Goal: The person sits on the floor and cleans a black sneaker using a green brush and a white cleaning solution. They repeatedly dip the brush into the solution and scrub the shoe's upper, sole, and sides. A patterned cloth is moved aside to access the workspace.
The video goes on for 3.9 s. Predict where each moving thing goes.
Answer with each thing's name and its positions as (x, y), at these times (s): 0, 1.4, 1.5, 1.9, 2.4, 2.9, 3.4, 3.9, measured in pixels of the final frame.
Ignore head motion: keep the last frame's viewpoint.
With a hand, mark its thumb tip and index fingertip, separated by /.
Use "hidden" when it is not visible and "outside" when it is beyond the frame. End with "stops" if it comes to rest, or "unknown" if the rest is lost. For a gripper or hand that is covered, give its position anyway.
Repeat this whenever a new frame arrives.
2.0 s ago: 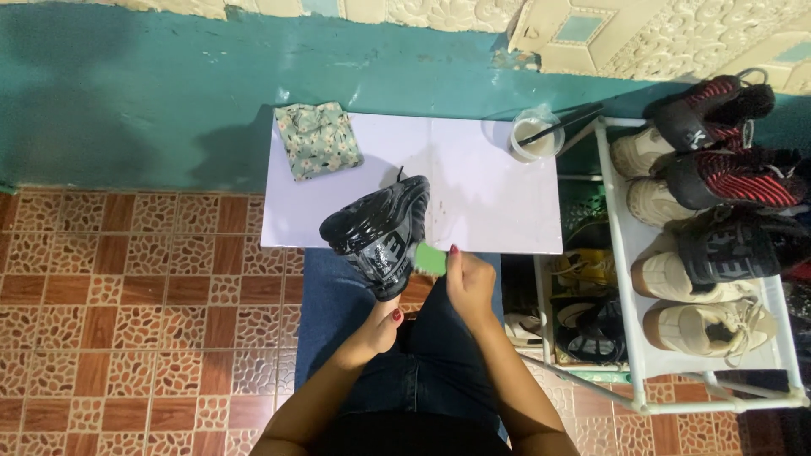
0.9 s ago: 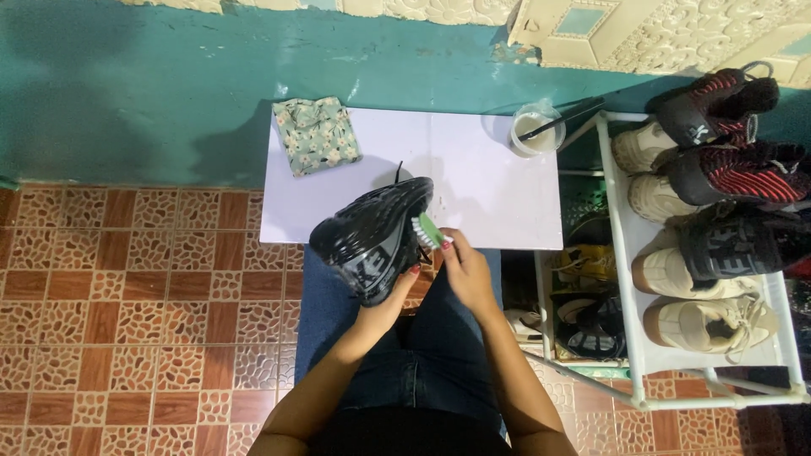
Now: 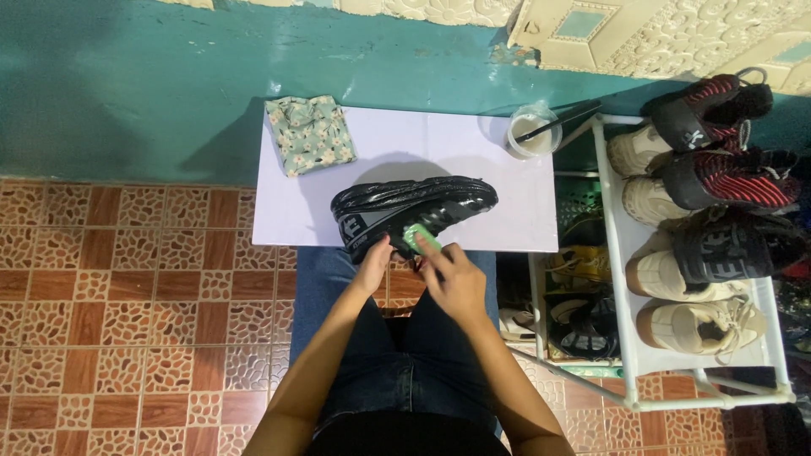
black sneaker: (408, 213) (416, 209) (416, 210) (417, 209) (418, 209) (418, 210) (420, 206) (427, 191)
green scrub brush: (422, 239) (415, 255) (405, 246) (411, 252) (393, 235) (401, 230) (423, 236) (436, 233)
left hand: (401, 233)/(409, 229) (371, 218)/(392, 227) (371, 218)/(383, 226) (373, 210)/(385, 228) (374, 216)/(389, 219) (395, 215)/(390, 220) (408, 209)/(388, 229) (410, 204)/(412, 209)
right hand: (428, 261)/(420, 240) (420, 267)/(408, 256) (410, 260)/(398, 248) (415, 265)/(403, 252) (400, 251)/(387, 236) (406, 246)/(394, 230) (426, 251)/(415, 233) (437, 248)/(430, 227)

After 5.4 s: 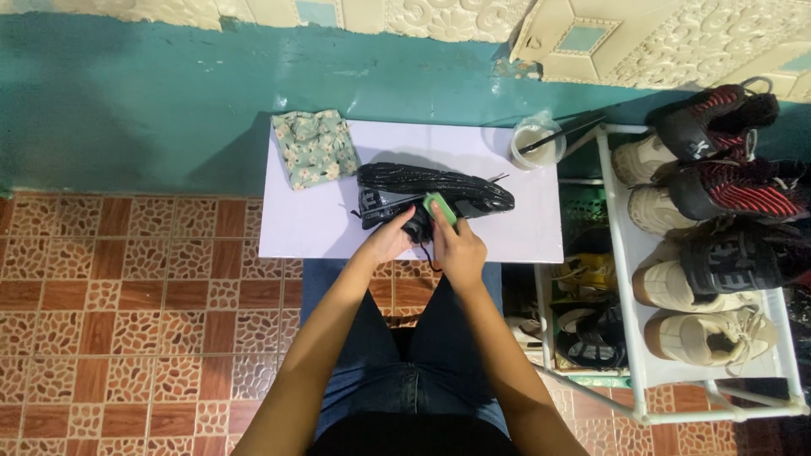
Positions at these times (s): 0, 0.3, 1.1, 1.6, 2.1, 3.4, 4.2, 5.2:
green scrub brush: (441, 210) (454, 222) (477, 226) (478, 216) (476, 214) (460, 215) (498, 206) (496, 208)
right hand: (441, 225)/(431, 206) (453, 235)/(445, 217) (473, 236)/(465, 218) (473, 228)/(470, 206) (469, 223)/(485, 198) (458, 224)/(470, 202) (488, 212)/(508, 191) (485, 214)/(506, 194)

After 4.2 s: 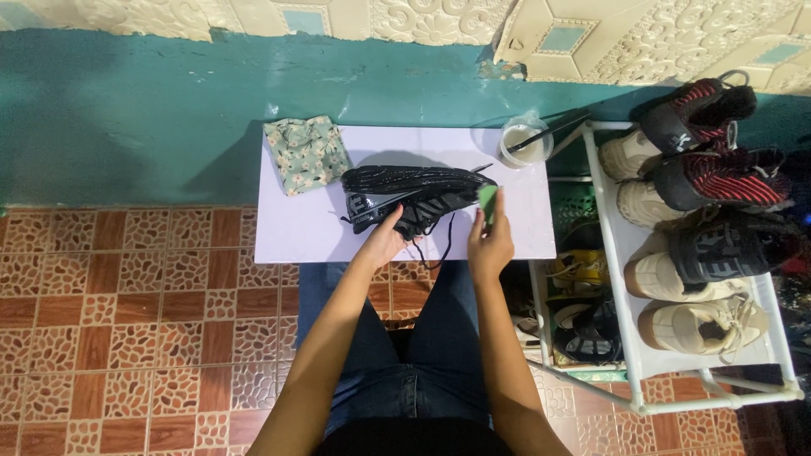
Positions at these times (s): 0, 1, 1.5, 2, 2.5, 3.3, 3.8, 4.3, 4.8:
black sneaker: (414, 198) (413, 196) (414, 198) (416, 197) (414, 198) (415, 200) (412, 195) (428, 214) (425, 210)
green scrub brush: (488, 204) (487, 206) (486, 204) (475, 202) (452, 198) (513, 205) (520, 218) (463, 228) (460, 226)
left hand: (402, 202)/(417, 207) (403, 202)/(419, 209) (404, 203)/(418, 210) (407, 203)/(420, 209) (405, 208)/(417, 222) (413, 240)/(412, 230) (424, 234)/(411, 234) (423, 218)/(419, 233) (415, 213)/(418, 217)
right hand: (479, 210)/(497, 189) (476, 213)/(495, 192) (478, 211)/(495, 191) (470, 213)/(486, 187) (452, 215)/(466, 184) (502, 215)/(522, 194) (512, 225)/(529, 213) (466, 247)/(477, 220) (466, 248)/(471, 228)

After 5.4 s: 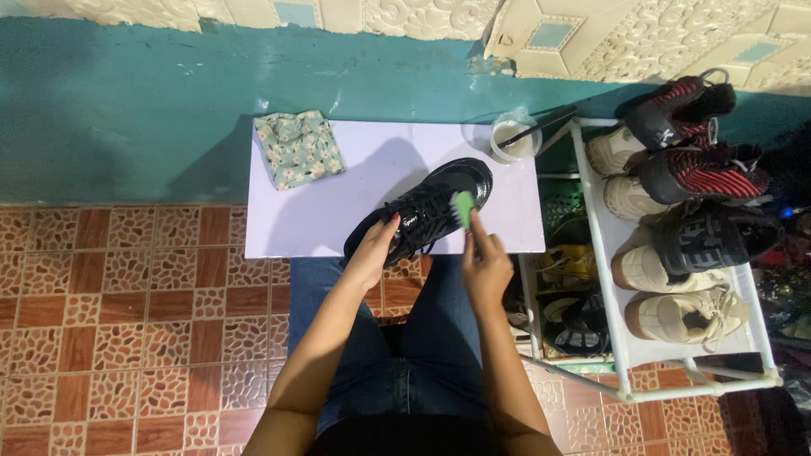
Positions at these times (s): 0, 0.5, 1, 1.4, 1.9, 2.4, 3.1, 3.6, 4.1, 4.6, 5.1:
black sneaker: (419, 212) (397, 222) (404, 219) (398, 218) stops
green scrub brush: (465, 210) (455, 206) (448, 213) (438, 221) (439, 219) (444, 216) (458, 200) (447, 202) (441, 208) (440, 214) (440, 214)
left hand: (404, 212)/(403, 212) (408, 222)/(394, 220) (386, 243)/(373, 221) (372, 244)/(342, 204) (342, 213)/(339, 217) (340, 212)/(338, 220) (350, 225)/(340, 216) stops
right hand: (471, 235)/(474, 214) (460, 227)/(461, 208) (455, 236)/(454, 214) (446, 243)/(444, 220) (447, 240)/(447, 221) (451, 234)/(451, 219) (463, 219)/(462, 203) (453, 220)/(453, 206) (452, 226)/(447, 213) (448, 230)/(446, 218) (448, 231)/(451, 213)

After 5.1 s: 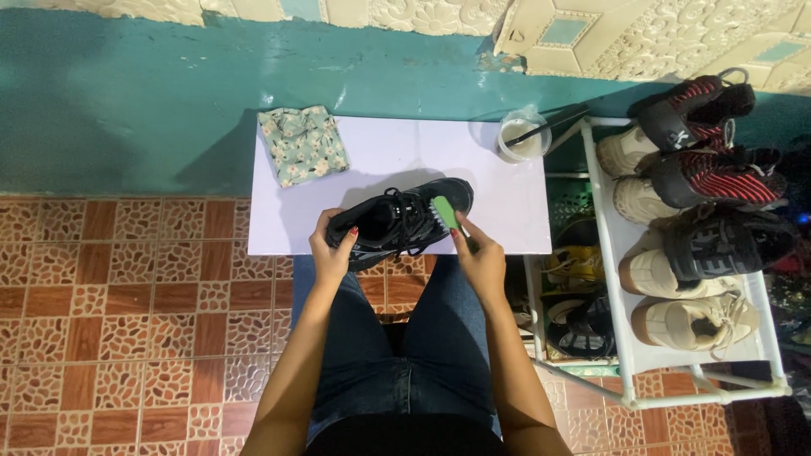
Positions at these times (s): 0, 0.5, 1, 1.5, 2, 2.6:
green scrub brush: (446, 215) (458, 213) (473, 210) (480, 210) (458, 214) (465, 219)
right hand: (454, 232)/(458, 214) (463, 230)/(472, 218) (474, 226)/(485, 217) (479, 227)/(488, 216) (462, 229)/(469, 215) (466, 238)/(474, 223)

